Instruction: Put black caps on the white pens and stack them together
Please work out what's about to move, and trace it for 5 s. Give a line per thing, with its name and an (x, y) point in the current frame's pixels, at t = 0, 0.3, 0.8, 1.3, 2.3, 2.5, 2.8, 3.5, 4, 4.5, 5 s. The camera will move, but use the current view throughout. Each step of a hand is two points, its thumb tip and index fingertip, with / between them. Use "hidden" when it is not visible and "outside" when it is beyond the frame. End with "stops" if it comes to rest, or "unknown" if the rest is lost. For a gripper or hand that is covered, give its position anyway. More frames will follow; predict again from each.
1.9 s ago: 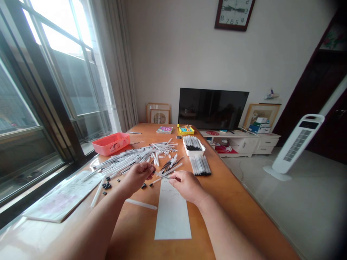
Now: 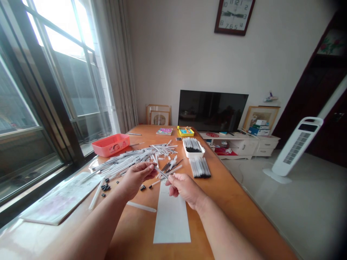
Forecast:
white pen: (164, 176) (164, 174) (162, 173) (163, 173) (162, 179) (164, 182) (170, 181) (186, 171) (188, 171) (189, 169) (192, 168)
bunch of translucent pen caps: hidden hidden hidden hidden hidden hidden (154, 158) (154, 158) (154, 158) (168, 150) (165, 158)
left hand: (155, 166)/(156, 167) (155, 167)/(156, 166) (153, 164)/(154, 166) (153, 165)/(154, 165) (150, 164)/(154, 166) (156, 168)/(158, 170) (154, 167)/(156, 166) (137, 158)/(135, 158) (153, 155)/(153, 152) (168, 154)/(168, 148) (165, 161)/(165, 157)
right hand: (169, 174)/(167, 185) (166, 178)/(169, 182) (165, 178)/(168, 179) (165, 177)/(167, 181) (166, 177)/(162, 191) (162, 180)/(161, 187) (168, 176)/(168, 183) (186, 163)/(185, 168) (190, 161)/(188, 166) (193, 159)/(190, 164) (195, 158)/(191, 163)

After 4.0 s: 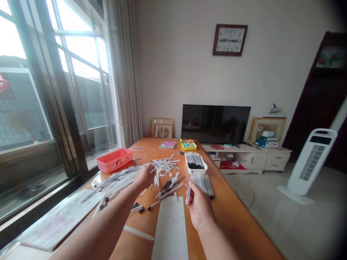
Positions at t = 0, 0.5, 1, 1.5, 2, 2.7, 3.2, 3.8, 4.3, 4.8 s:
white pen: (189, 192) (189, 190) (192, 189) (192, 190) (193, 190) (191, 192) (191, 191) (191, 192) (180, 191) (178, 191)
bunch of translucent pen caps: (158, 173) (170, 166) (166, 175) (157, 181) (145, 190) (144, 194) (148, 195) (145, 191) stops
left hand: (154, 172)/(155, 169) (170, 170)/(170, 164) (167, 178)/(167, 174) unknown
right hand: (190, 181)/(188, 186) (193, 179)/(191, 185) (196, 179)/(192, 183) (194, 180)/(191, 183) (194, 180)/(192, 182) (193, 181)/(190, 184) (193, 180)/(191, 184) (192, 180)/(190, 185) (185, 183)/(186, 188) (181, 185)/(182, 188)

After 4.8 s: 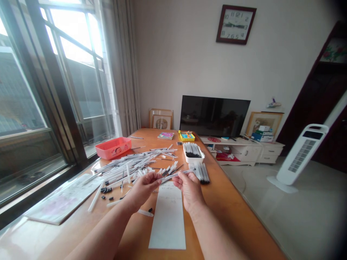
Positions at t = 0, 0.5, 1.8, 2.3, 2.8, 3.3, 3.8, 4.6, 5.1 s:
white pen: (176, 175) (174, 175) (169, 174) (168, 174) (169, 175) (199, 173) (199, 171) (199, 171) hidden
left hand: (164, 180)/(164, 180) (163, 178)/(164, 179) (158, 174)/(158, 177) (156, 173)/(156, 178) (158, 174)/(158, 178) (154, 171)/(153, 170) (151, 169)/(151, 171) (150, 170)/(150, 171) (150, 180)/(153, 180)
right hand: (179, 170)/(180, 173) (176, 171)/(177, 174) (175, 174)/(177, 175) (181, 173)/(180, 173) (181, 170)/(181, 173) (201, 168)/(202, 168) (199, 176)/(199, 177) (197, 178)/(198, 179) (185, 178)/(184, 180)

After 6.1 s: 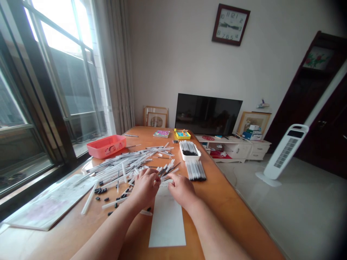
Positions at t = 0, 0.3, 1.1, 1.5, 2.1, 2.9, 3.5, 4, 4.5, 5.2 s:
white pen: (169, 179) (175, 174) (195, 167) (197, 167) (197, 166) (186, 171) (178, 176) (170, 171) (174, 172) (170, 171)
left hand: (159, 181)/(160, 183) (156, 175)/(157, 175) (169, 176)/(171, 175) (169, 173)/(169, 175) (163, 180)/(164, 181) (165, 182)/(166, 184) (167, 183)/(167, 185) (168, 178)/(167, 180) (141, 166)/(141, 165) (148, 179)/(151, 179)
right hand: (172, 184)/(167, 177) (179, 170)/(175, 173) (193, 162)/(189, 168) (194, 162)/(190, 166) (196, 161)/(192, 166) (188, 163)/(185, 168) (184, 164)/(182, 168) (169, 173)/(166, 175) (173, 172)/(172, 177) (169, 175)/(169, 181)

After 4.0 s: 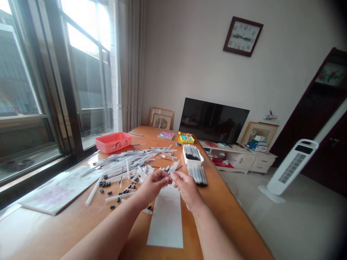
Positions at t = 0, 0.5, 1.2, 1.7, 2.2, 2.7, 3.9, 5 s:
white pen: (173, 172) (177, 173) (173, 173) (174, 173) (177, 175) (177, 176) (174, 173) (164, 181)
small black pen cap: (150, 207) (150, 207) (150, 207) (150, 207) (150, 207) (150, 207) (151, 206) (154, 173)
left hand: (172, 178)/(170, 181) (146, 164)/(146, 163) (151, 178)/(154, 178) (151, 178)/(153, 179) (151, 173)/(155, 172) (145, 173)/(149, 171) (149, 209)/(148, 208) (155, 173)/(156, 173)
right hand: (173, 174)/(170, 176) (177, 173)/(175, 178) (172, 176)/(172, 182) (174, 176)/(172, 181) (177, 173)/(173, 177) (176, 174)/(173, 182) (174, 176)/(172, 182) (167, 186)/(163, 187)

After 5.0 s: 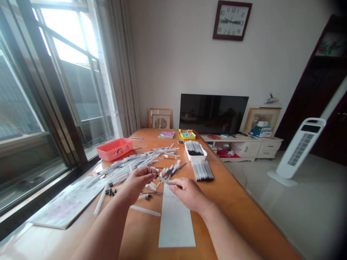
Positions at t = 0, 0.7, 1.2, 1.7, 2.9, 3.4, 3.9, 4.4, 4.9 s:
left hand: (157, 175)/(158, 175) (158, 175)/(158, 176) (159, 177)/(159, 176) (159, 172)/(160, 172) (157, 166)/(158, 172) (159, 168)/(159, 173) (159, 168)/(161, 171) (158, 168)/(161, 166) (157, 167)/(161, 165)
right hand: (171, 186)/(168, 188) (171, 187)/(166, 186) (171, 187)/(166, 185) (170, 185)/(168, 189) (168, 182)/(169, 189) (169, 179)/(168, 190) (166, 183)/(170, 184) (167, 182)/(168, 187) (169, 179)/(167, 187)

